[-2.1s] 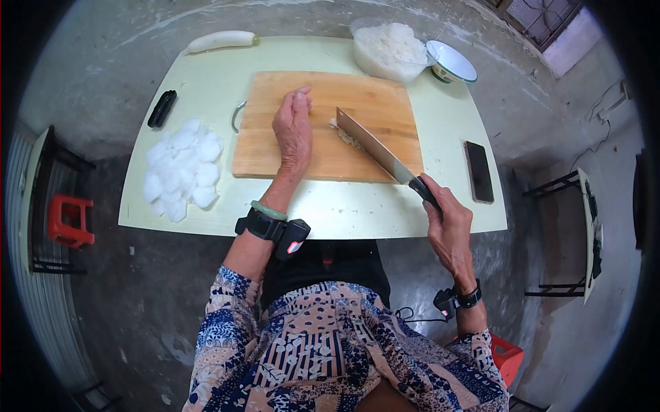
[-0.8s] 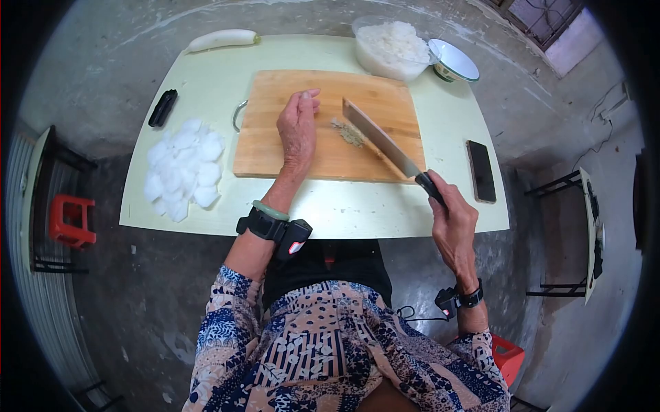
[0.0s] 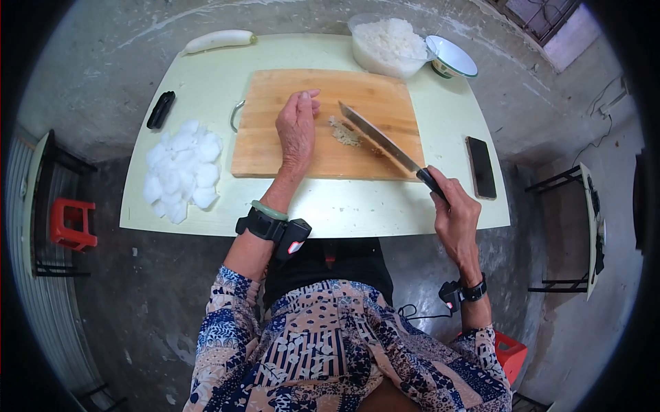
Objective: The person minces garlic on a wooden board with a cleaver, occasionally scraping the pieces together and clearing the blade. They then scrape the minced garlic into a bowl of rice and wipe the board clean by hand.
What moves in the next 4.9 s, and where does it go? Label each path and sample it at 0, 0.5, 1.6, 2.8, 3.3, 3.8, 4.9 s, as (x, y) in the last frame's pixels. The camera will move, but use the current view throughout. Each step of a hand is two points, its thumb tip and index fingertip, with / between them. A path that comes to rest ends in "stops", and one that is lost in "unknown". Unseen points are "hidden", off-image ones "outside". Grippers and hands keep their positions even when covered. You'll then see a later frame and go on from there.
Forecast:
steel cleaver with black handle: (388, 145) (375, 148) (373, 153) (372, 156) (377, 158) stops
right hand: (436, 195)/(432, 167) (430, 185)/(420, 160) (427, 201)/(422, 171) (427, 204)/(424, 176) (430, 205)/(427, 177) stops

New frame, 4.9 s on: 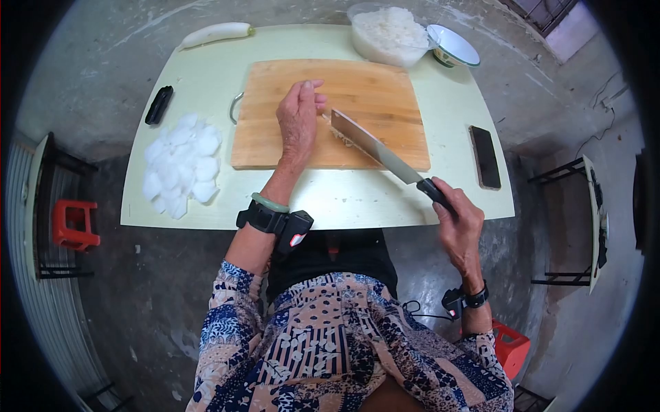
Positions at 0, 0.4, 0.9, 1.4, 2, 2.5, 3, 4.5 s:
steel cleaver with black handle: (383, 154) (400, 144) (397, 142) (391, 142) (377, 143) (381, 142) (391, 133) (404, 161)
left hand: (306, 82)/(320, 84) (308, 83)/(321, 85) (308, 82)/(322, 84) (308, 81)/(321, 83) (302, 81)/(318, 81) (299, 80)/(314, 80) (321, 80)/(329, 70) (354, 145)/(357, 118)
right hand: (438, 204)/(437, 178) (443, 200)/(444, 174) (442, 197)/(441, 170) (440, 192)/(438, 165) (435, 188)/(427, 160) (438, 189)/(430, 162) (438, 186)/(437, 163) (451, 206)/(443, 189)

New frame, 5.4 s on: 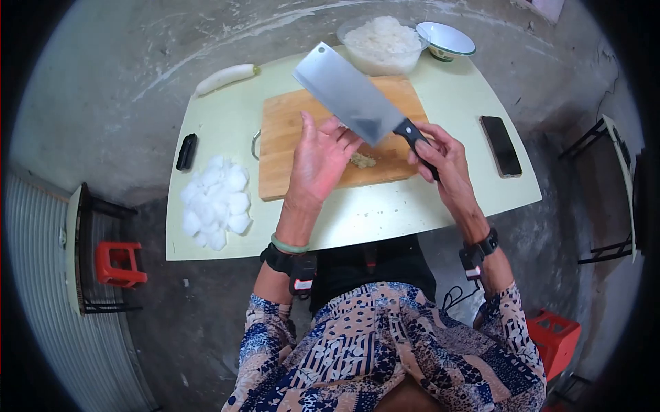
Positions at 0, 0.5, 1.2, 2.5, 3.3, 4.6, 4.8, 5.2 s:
steel cleaver with black handle: (358, 103) (420, 74) (381, 154) (387, 137) (417, 125) (379, 81) (403, 60) (477, 192)
left hand: (300, 112)/(351, 109) (358, 138)/(361, 125) (322, 155)/(324, 133) (303, 156)/(306, 143) (357, 154)/(354, 143) (315, 99)/(377, 106) (347, 110)/(375, 114) (348, 150)/(352, 134)
right hand: (417, 142)/(411, 126) (454, 141)/(454, 113) (425, 200)/(419, 166) (435, 178)/(428, 154) (456, 174)/(449, 149) (427, 126)/(418, 111) (438, 111)/(433, 94) (501, 244)/(502, 222)

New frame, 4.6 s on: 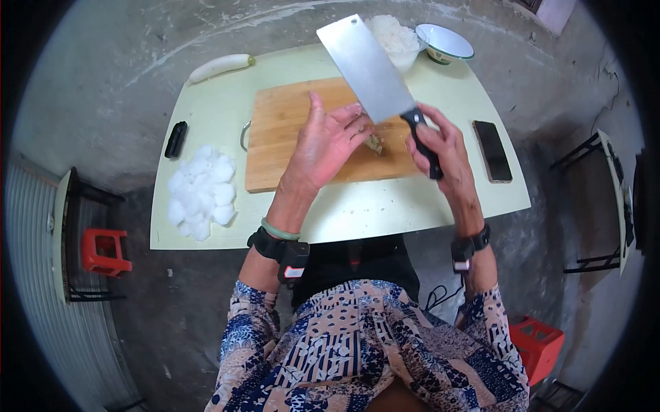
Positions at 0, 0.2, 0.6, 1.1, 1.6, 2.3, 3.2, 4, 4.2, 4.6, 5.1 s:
steel cleaver with black handle: (373, 78) (399, 59) (465, 192) (434, 238) (371, 242) (387, 189) (435, 234) (397, 240) (393, 239) (410, 231) (413, 237)
left hand: (308, 91)/(369, 102) (340, 104)/(367, 110) (338, 144)/(343, 128) (329, 205)/(334, 191) (349, 220)/(342, 193) (356, 153)/(353, 118) (329, 144)/(334, 126) (324, 211)/(329, 193) (340, 199)/(348, 183) (334, 176)/(340, 165) (333, 171)/(341, 150)
right hand: (418, 124)/(410, 110) (430, 110)/(426, 94) (486, 244)/(488, 223) (448, 287)/(452, 269) (386, 292)/(389, 274) (406, 240)/(406, 218) (453, 279)/(452, 262) (407, 286)/(410, 270) (407, 283)/(405, 268) (427, 279)/(426, 259) (430, 285)/(430, 266)

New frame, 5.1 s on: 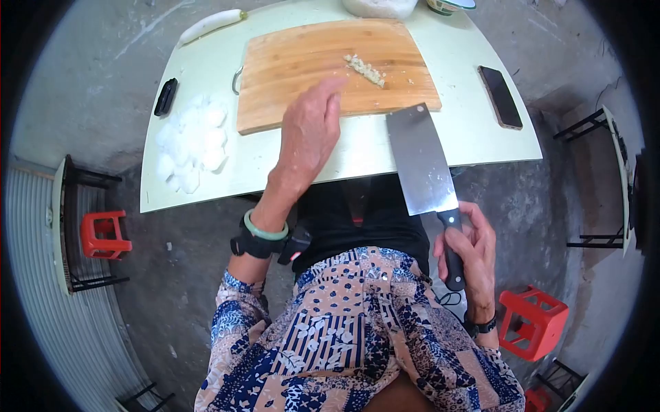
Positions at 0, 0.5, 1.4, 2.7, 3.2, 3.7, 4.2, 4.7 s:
steel cleaver with black handle: (426, 171) (397, 173) (389, 158) (389, 165) (390, 173) (387, 151) (453, 121) (434, 50)
left hand: (332, 96)/(340, 74) (339, 129)/(349, 111) (329, 106)/(338, 88) (327, 105)/(335, 85) (325, 118)/(331, 101) (327, 94)/(335, 76) (347, 84)/(332, 61) (333, 85)/(321, 57)
right hand: (449, 227)/(446, 206) (409, 231)/(409, 211) (403, 225)/(401, 203) (416, 219)/(411, 197) (415, 225)/(411, 206) (415, 209)/(411, 187) (465, 174)/(464, 153) (461, 99)/(459, 78)

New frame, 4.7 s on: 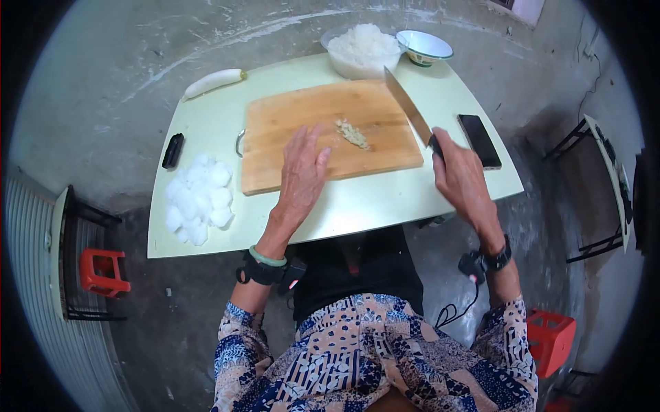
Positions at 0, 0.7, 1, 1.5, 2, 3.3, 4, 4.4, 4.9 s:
steel cleaver with black handle: (412, 114) (315, 148) (325, 137) (289, 125) (374, 89) (376, 142) (391, 131) (380, 133) (364, 139)
left hand: (326, 153)/(316, 126) (254, 181)/(247, 161) (260, 184)/(251, 164) (268, 163)/(258, 140) (282, 118)/(273, 109) (327, 158)/(325, 137) (336, 147)/(338, 125) (304, 155)/(308, 132) (291, 156)/(291, 135)
right hand: (438, 157)/(436, 138) (368, 172)/(353, 150) (369, 157)/(361, 144) (321, 142)/(316, 136) (407, 113)/(399, 99) (430, 172)/(416, 150) (436, 168)/(428, 144) (427, 164)/(416, 141) (419, 165)/(403, 145)

